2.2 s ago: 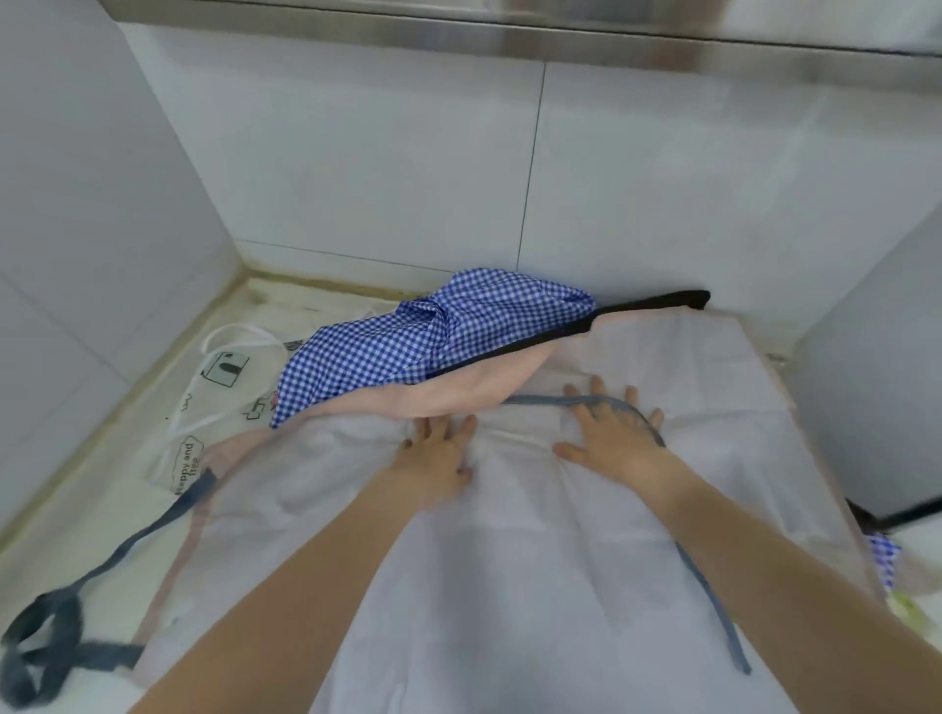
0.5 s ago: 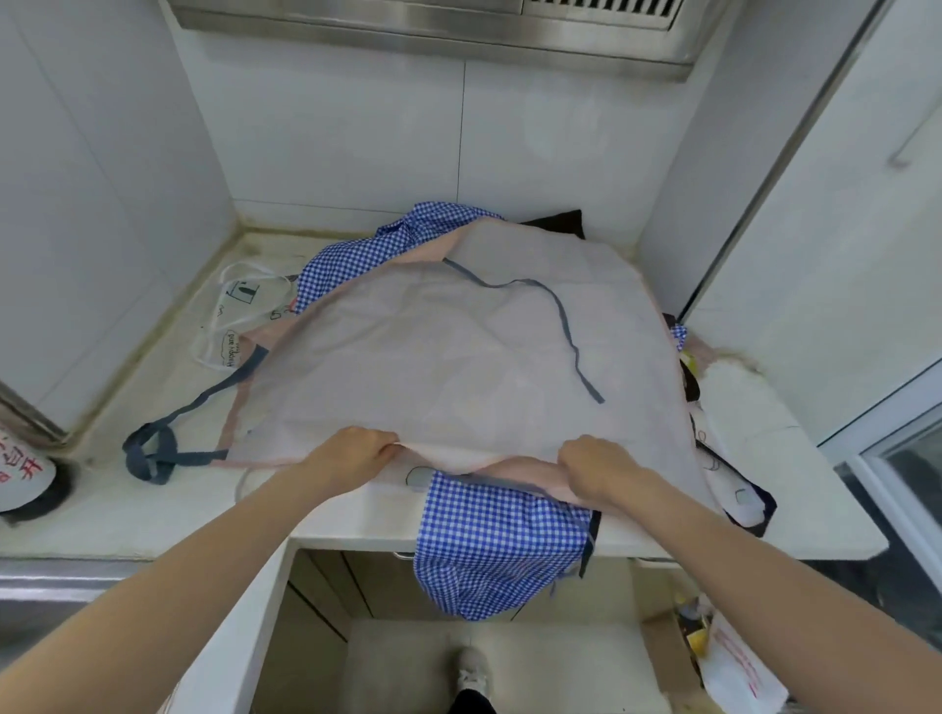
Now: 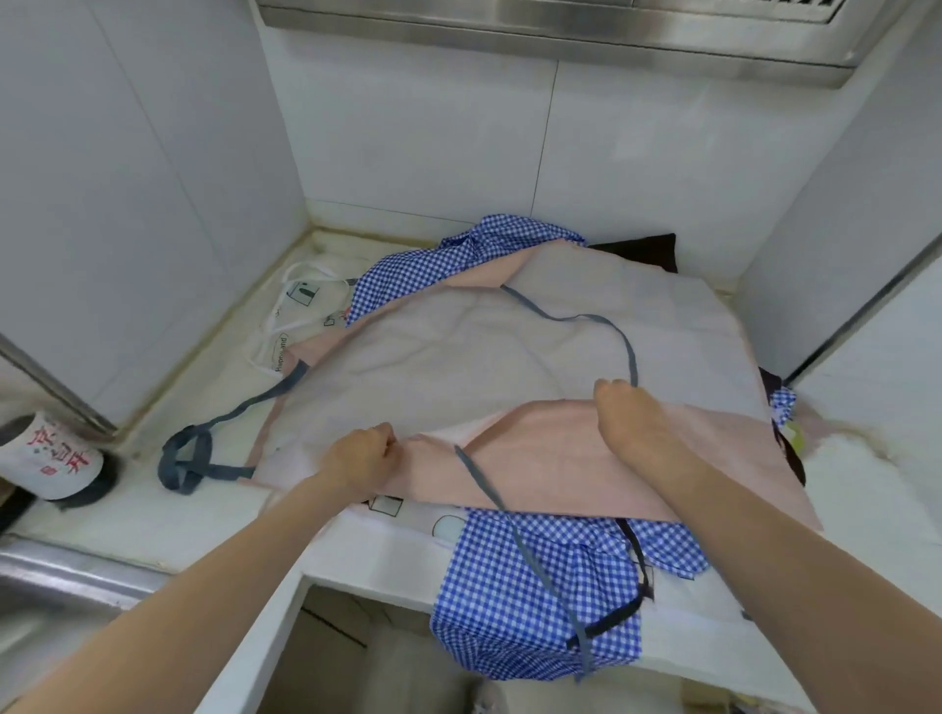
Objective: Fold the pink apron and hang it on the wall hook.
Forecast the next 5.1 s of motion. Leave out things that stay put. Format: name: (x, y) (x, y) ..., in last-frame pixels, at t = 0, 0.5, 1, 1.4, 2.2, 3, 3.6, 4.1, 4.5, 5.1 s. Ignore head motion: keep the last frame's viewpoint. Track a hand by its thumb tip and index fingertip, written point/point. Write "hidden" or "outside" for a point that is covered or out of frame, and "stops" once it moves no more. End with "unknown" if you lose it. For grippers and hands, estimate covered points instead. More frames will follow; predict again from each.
pink apron with gray-blue straps: (515, 390) (524, 396) (504, 404) (505, 400) (532, 400) (532, 386) (514, 413) (504, 437) (511, 451) (531, 421)
left hand: (391, 438)/(385, 440) (381, 450)/(383, 451) (418, 451)/(443, 426) (448, 469)/(462, 447) (486, 318)/(503, 294) (484, 270)/(476, 272) (432, 330)/(444, 332) (481, 357)/(502, 335) (490, 340)/(491, 326) (428, 294)/(425, 296)
right hand: (621, 404)/(606, 393) (461, 483)/(485, 484) (474, 490)/(469, 493) (533, 435)/(525, 421) (605, 326)/(597, 321) (618, 278)/(614, 277) (665, 343)/(670, 328) (640, 414)/(648, 402) (637, 365)/(633, 362) (675, 323)/(664, 320)

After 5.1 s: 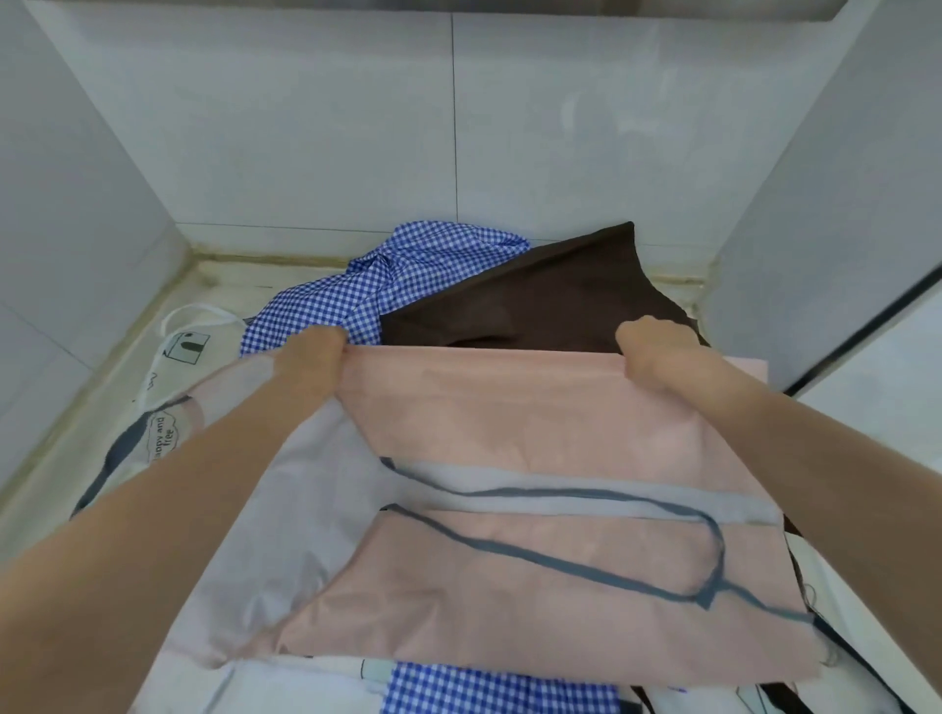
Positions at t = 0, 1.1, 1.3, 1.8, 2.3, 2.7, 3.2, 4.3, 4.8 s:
pink apron with gray-blue straps: (478, 498) (465, 621) (473, 623) (462, 578) (462, 584) (448, 593) (444, 602) (397, 594) (385, 574)
left hand: (332, 345)/(332, 344) (261, 629)/(275, 594) (233, 650)/(242, 599) (183, 616)/(207, 586) (183, 634)/(168, 589) (149, 557)/(120, 584) (197, 498)/(235, 468) (40, 498)/(81, 450) (431, 640)/(461, 593)
right hand: (645, 353)/(632, 345) outside/(585, 658) (386, 649)/(402, 603) (366, 684)/(384, 569) (365, 691)/(382, 587) (296, 644)/(305, 592) (311, 528)/(313, 500) (298, 501)/(319, 476) (541, 666)/(564, 632)

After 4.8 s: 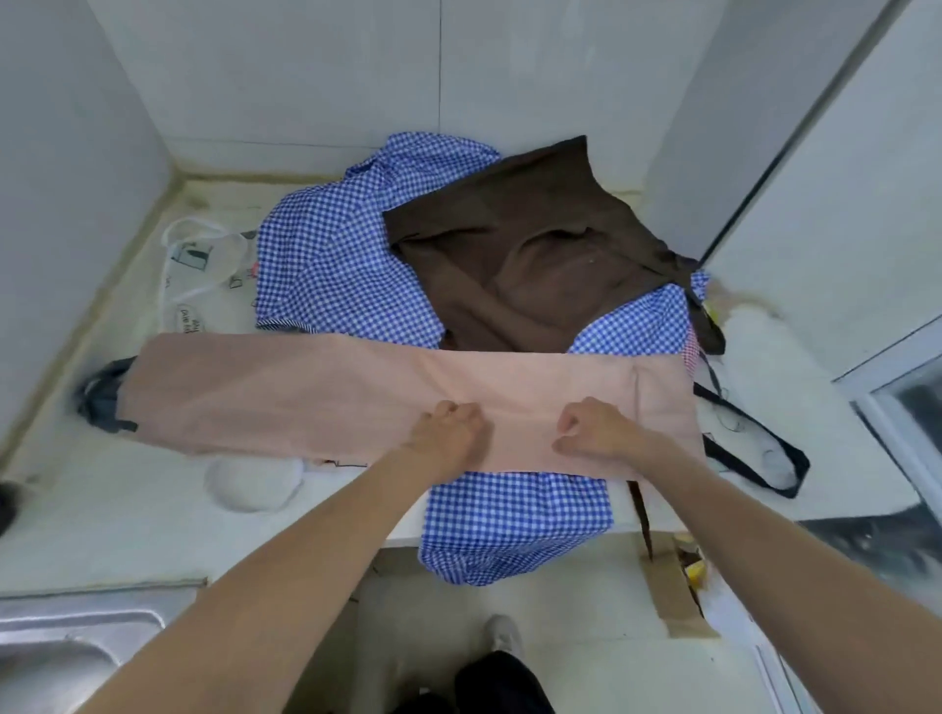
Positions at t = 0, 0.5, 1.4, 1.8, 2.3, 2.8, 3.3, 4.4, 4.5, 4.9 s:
pink apron with gray-blue straps: (419, 400) (433, 406) (458, 406) (480, 408) (449, 404) (445, 401) (449, 406) (426, 409) (437, 407) (451, 412)
left hand: (462, 440)/(479, 412) (526, 401)/(536, 380) (593, 348)/(581, 353) (627, 434)/(606, 382) (566, 493)/(562, 447) (580, 451)/(569, 432) (416, 440)/(407, 411) (386, 404)/(386, 378) (443, 420)/(441, 390) (532, 504)/(543, 446)
right hand: (548, 440)/(560, 426) (662, 361)/(694, 339) (680, 398)/(693, 385) (639, 393)/(651, 376) (636, 446)/(644, 442) (617, 433)/(626, 438) (502, 399)/(481, 383) (423, 426)/(396, 376) (463, 389)/(444, 355) (615, 383)/(609, 371)

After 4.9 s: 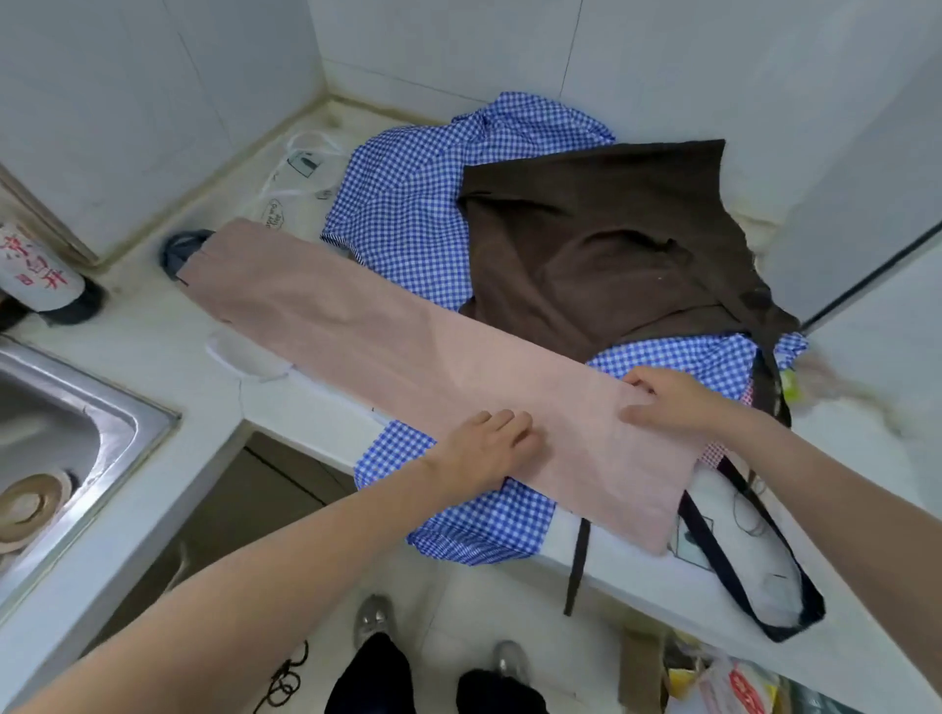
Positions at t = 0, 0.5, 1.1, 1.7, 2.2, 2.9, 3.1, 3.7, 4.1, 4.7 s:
pink apron with gray-blue straps: (434, 371) (398, 376) (400, 379) (402, 389) (401, 393) (382, 366) (372, 370) (373, 368) (379, 371) (356, 365)
left hand: (471, 493)/(510, 444) (467, 503)/(468, 476) (514, 487)/(515, 511) (477, 491)/(479, 486) (477, 493)/(461, 487) (455, 511)/(433, 532) (437, 496)/(424, 534) (504, 510)/(465, 434) (459, 523)/(441, 447) (386, 467)/(383, 467)
right hand: (619, 415)/(620, 401) (542, 430)/(531, 412) (595, 427)/(558, 416) (539, 424)/(565, 448) (595, 454)/(527, 427) (511, 391)/(531, 417) (512, 395)/(505, 386) (512, 428)/(484, 419) (534, 461)/(483, 394) (478, 398)/(492, 415)

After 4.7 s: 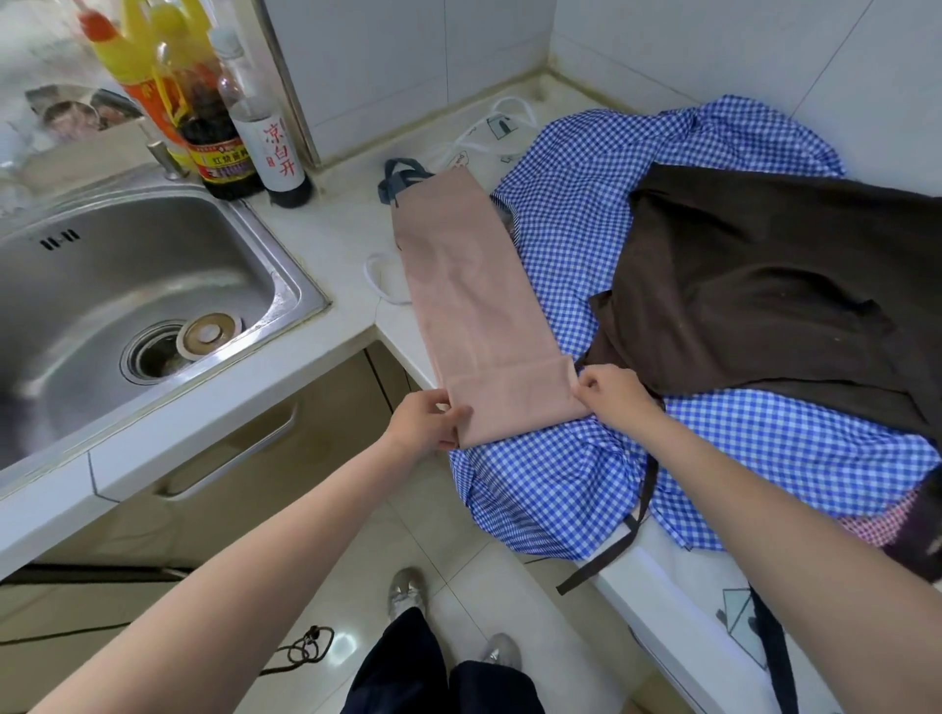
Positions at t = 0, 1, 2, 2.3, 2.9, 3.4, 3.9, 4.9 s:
pink apron with gray-blue straps: (478, 309) (471, 294) (458, 277) (456, 274) (473, 273) (475, 272) (474, 257) (478, 250)
left hand: (469, 408)/(466, 408) (457, 398)/(468, 370) (470, 368)/(477, 333) (446, 315)/(443, 319) (401, 304)/(397, 303) (446, 362)/(462, 295) (407, 301)/(418, 290) (445, 274)/(466, 245)
right hand: (576, 384)/(584, 404) (564, 399)/(542, 350) (544, 371)/(508, 314) (531, 344)/(514, 316) (509, 308)/(510, 337) (489, 321)/(506, 286) (501, 316)/(497, 314) (501, 294)/(500, 261)

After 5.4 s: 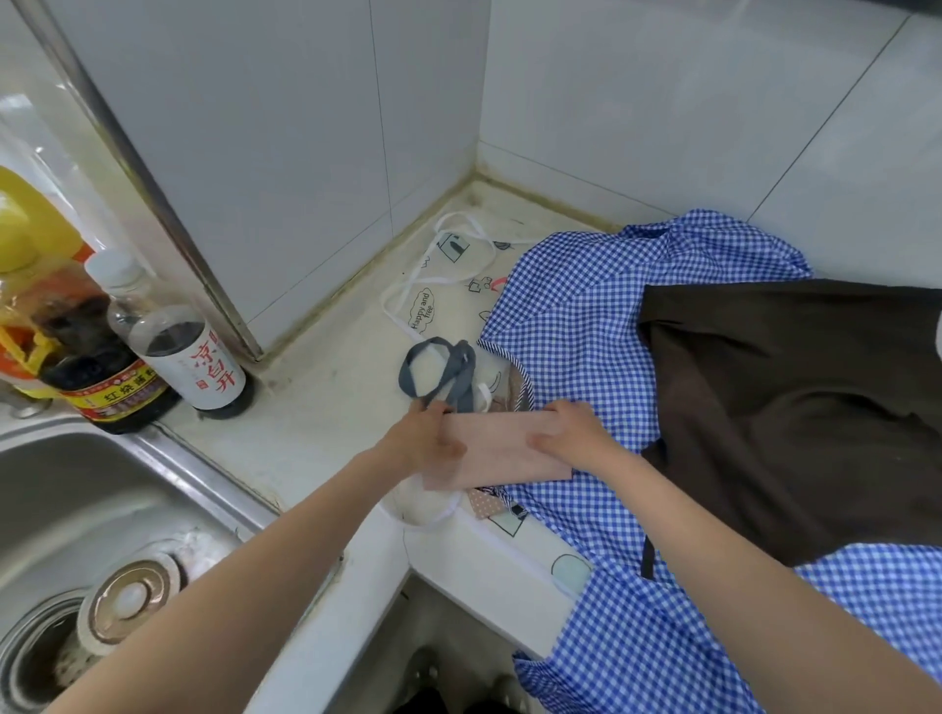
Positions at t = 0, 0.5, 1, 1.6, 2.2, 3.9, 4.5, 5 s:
pink apron with gray-blue straps: (497, 449) (482, 450) (514, 464) (789, 427) (901, 283) (887, 114) (830, 206) outside
left hand: (462, 444)/(450, 405) (450, 400)/(473, 361) (477, 414)/(476, 409) (676, 350)/(615, 355) (775, 264)/(727, 268) (865, 84)/(923, 47) (816, 168)/(867, 160) outside
right hand: (523, 437)/(543, 408) (483, 452)/(506, 395) (531, 432)/(524, 438) (799, 392)/(836, 405) outside outside outside outside

